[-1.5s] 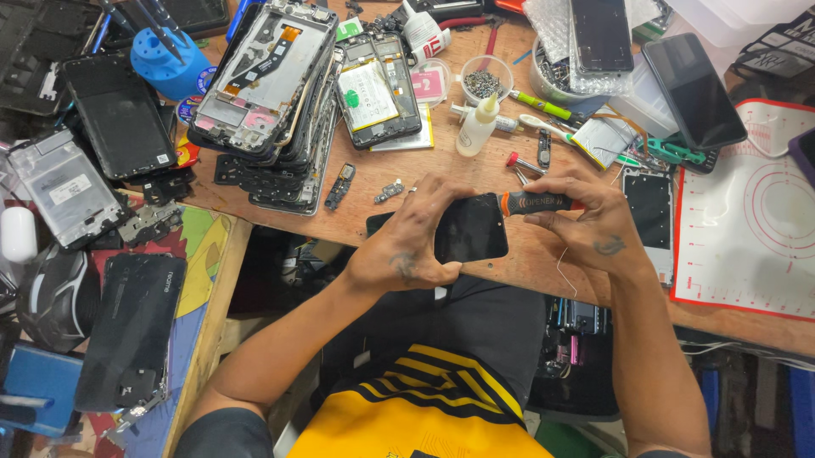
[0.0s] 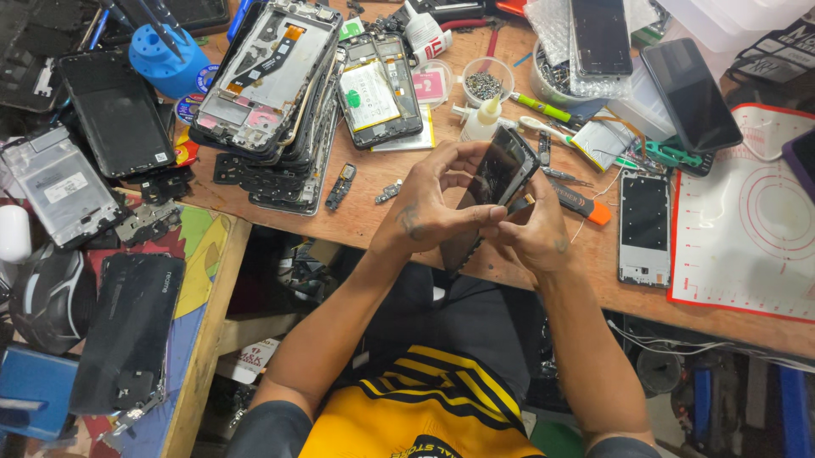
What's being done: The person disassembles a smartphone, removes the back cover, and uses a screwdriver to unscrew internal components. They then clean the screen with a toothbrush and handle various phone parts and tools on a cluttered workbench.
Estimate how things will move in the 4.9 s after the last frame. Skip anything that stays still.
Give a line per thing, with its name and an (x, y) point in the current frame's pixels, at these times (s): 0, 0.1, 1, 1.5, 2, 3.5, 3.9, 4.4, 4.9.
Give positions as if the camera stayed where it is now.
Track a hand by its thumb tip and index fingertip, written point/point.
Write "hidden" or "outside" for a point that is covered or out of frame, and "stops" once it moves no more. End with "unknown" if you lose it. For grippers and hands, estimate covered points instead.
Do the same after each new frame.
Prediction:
phone frame with silver plate: (499, 200) (505, 201) (512, 205) (516, 197) (513, 192) (457, 162) (459, 165) (484, 169) (536, 158)
cracked black phone screen: (484, 193) (489, 194) (489, 201) (484, 192) (454, 180) (416, 161) (418, 165) (433, 169) (413, 144)
left hand: (502, 216)/(493, 145) (504, 222)/(494, 144) (500, 236)/(494, 148) (488, 237)/(487, 144) (458, 224)/(450, 125) (443, 211)/(448, 180) (452, 220)/(452, 178) (485, 236)/(451, 167) (451, 206)/(439, 150)
right hand: (488, 225)/(497, 164) (495, 229)/(501, 159) (492, 242)/(486, 159) (490, 248)/(495, 162) (494, 240)/(520, 153) (473, 225)/(480, 209) (481, 228)/(483, 212) (475, 260)/(477, 170) (506, 242)/(496, 159)

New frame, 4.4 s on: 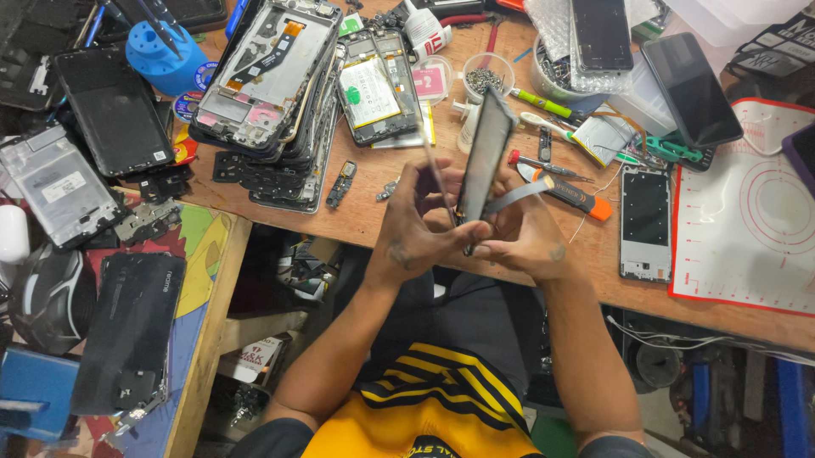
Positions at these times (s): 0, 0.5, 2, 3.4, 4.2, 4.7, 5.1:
phone frame with silver plate: (484, 165) (536, 154) (480, 203) stops
cracked black phone screen: (433, 165) (413, 141) (392, 188) (465, 217) (484, 221) (569, 237) outside
left hand: (486, 232)/(451, 163) (452, 203)/(439, 146) (356, 195)/(418, 194) (439, 228)/(430, 210) (452, 239)/(462, 233) (503, 262)/(510, 249) (495, 253)/(504, 242)
right hand: (477, 256)/(477, 166) (508, 237)/(496, 155) (502, 211)/(514, 185) (463, 258)/(466, 232) (495, 245)/(495, 204) (567, 264)/(587, 229) outside

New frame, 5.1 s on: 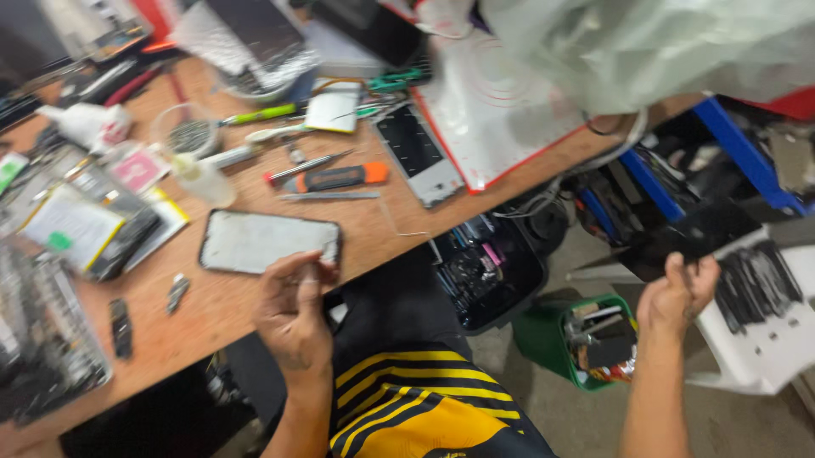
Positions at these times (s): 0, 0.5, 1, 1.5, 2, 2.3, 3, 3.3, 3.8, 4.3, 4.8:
cracked black phone screen: (690, 239) (635, 378) hidden hidden hidden hidden hidden hidden hidden hidden hidden
thin metal scraper: (330, 196) (330, 196) (330, 196) (330, 196) (330, 196) (330, 196) (333, 194) (340, 196) (374, 230) (392, 229) (398, 252)
left hand: (313, 271)/(315, 257) (328, 256)/(330, 244) (216, 268)/(217, 255) (208, 269)/(190, 250) (200, 261)/(188, 245) (258, 249)/(244, 234) (304, 259)/(303, 241) (321, 258)/(295, 230) (320, 255)/(296, 233) (316, 252)/(281, 227) (318, 253)/(283, 228)
right hand: (668, 255)/(700, 240) (614, 387)/(622, 380) (637, 333)/(667, 326) (347, 239)/(346, 206) (314, 210)/(311, 191) (350, 190)/(350, 174) (336, 208)/(340, 198) (352, 209)/(356, 198) (353, 204)/(340, 195) (378, 217)/(370, 225) (383, 240)/(373, 240)

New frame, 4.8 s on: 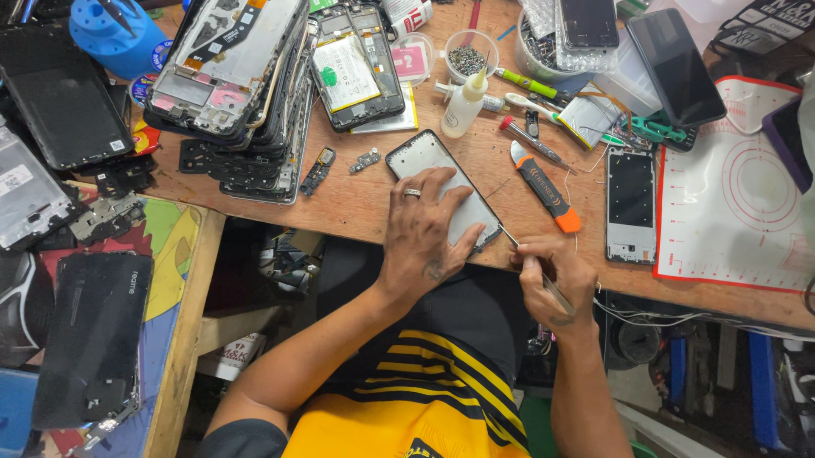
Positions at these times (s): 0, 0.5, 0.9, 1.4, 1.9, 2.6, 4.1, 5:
thin metal scraper: (541, 274) (535, 278) (533, 262) (536, 273) (537, 276) (522, 254) (505, 235) (494, 219)
left hand: (480, 230)/(467, 191) (481, 233)/(465, 187) (480, 232)/(466, 187) (482, 236)/(468, 189) (482, 235)/(468, 189) (479, 234)/(465, 188) (474, 241)/(453, 192) (475, 246)/(458, 198)
right hand: (533, 255)/(526, 249) (528, 255)/(523, 249) (523, 247)/(522, 238) (524, 249)/(521, 242) (523, 249)/(520, 241) (508, 233)/(508, 221) (489, 216)/(488, 204) (478, 203)/(479, 191)

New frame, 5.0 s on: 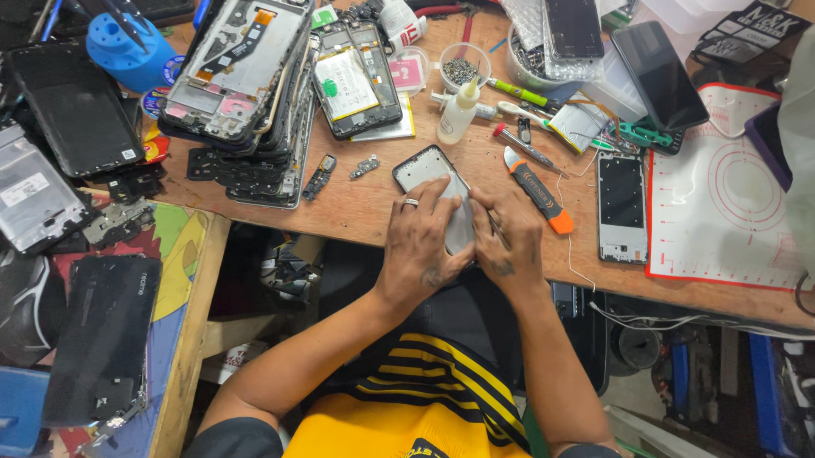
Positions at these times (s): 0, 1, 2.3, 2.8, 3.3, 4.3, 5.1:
phone frame with silver plate: (443, 207) (444, 207) (449, 214) (451, 215) (452, 216) (458, 221) (459, 220)
thin metal scraper: (493, 221) (503, 240) (501, 218) (505, 219) (506, 228) (503, 193) (535, 244)
left hand: (474, 245)/(456, 199) (476, 246)/(457, 199) (474, 247)/(462, 205) (474, 225)/(460, 201) (474, 225)/(459, 201) (477, 229)/(462, 204) (426, 243)/(417, 246)
right hand: (476, 203)/(477, 191) (484, 217)/(485, 207) (480, 192)/(481, 183) (489, 197)/(488, 192) (489, 202)/(490, 194) (484, 176)/(482, 169) (520, 233)/(502, 229)

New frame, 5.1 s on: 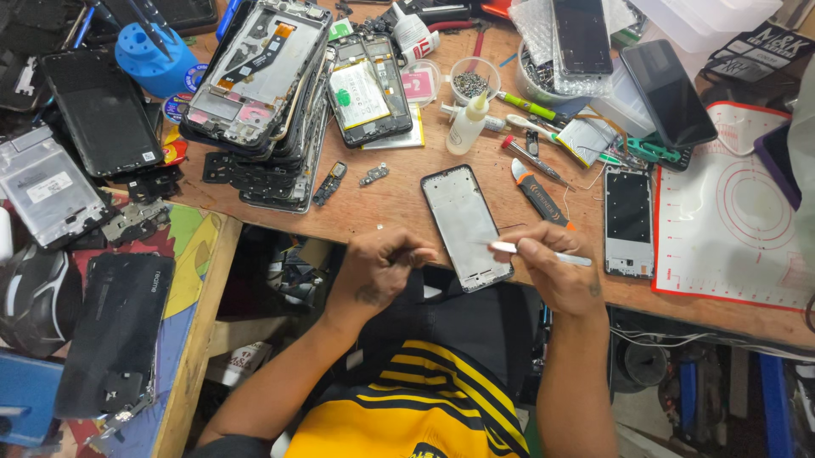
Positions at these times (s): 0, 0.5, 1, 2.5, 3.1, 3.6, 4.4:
phone frame with silver plate: (466, 228) (464, 226) (468, 227) (456, 238) (442, 240) (430, 217) (424, 216)
thin metal scraper: (541, 253) (521, 236) (519, 229) (508, 218) (528, 216) (532, 221) (515, 250)
left hand: (433, 249)/(424, 252) (466, 216)/(461, 190) (482, 186)/(472, 186) (465, 222)/(429, 177) (457, 229)/(446, 172) (470, 237)/(447, 171) (460, 230)/(439, 169)
right hand: (526, 242)/(509, 237) (497, 216)/(501, 197) (501, 214)/(505, 200) (489, 200)/(486, 186) (503, 206)/(498, 196) (508, 210)/(505, 199) (501, 225)/(500, 214)

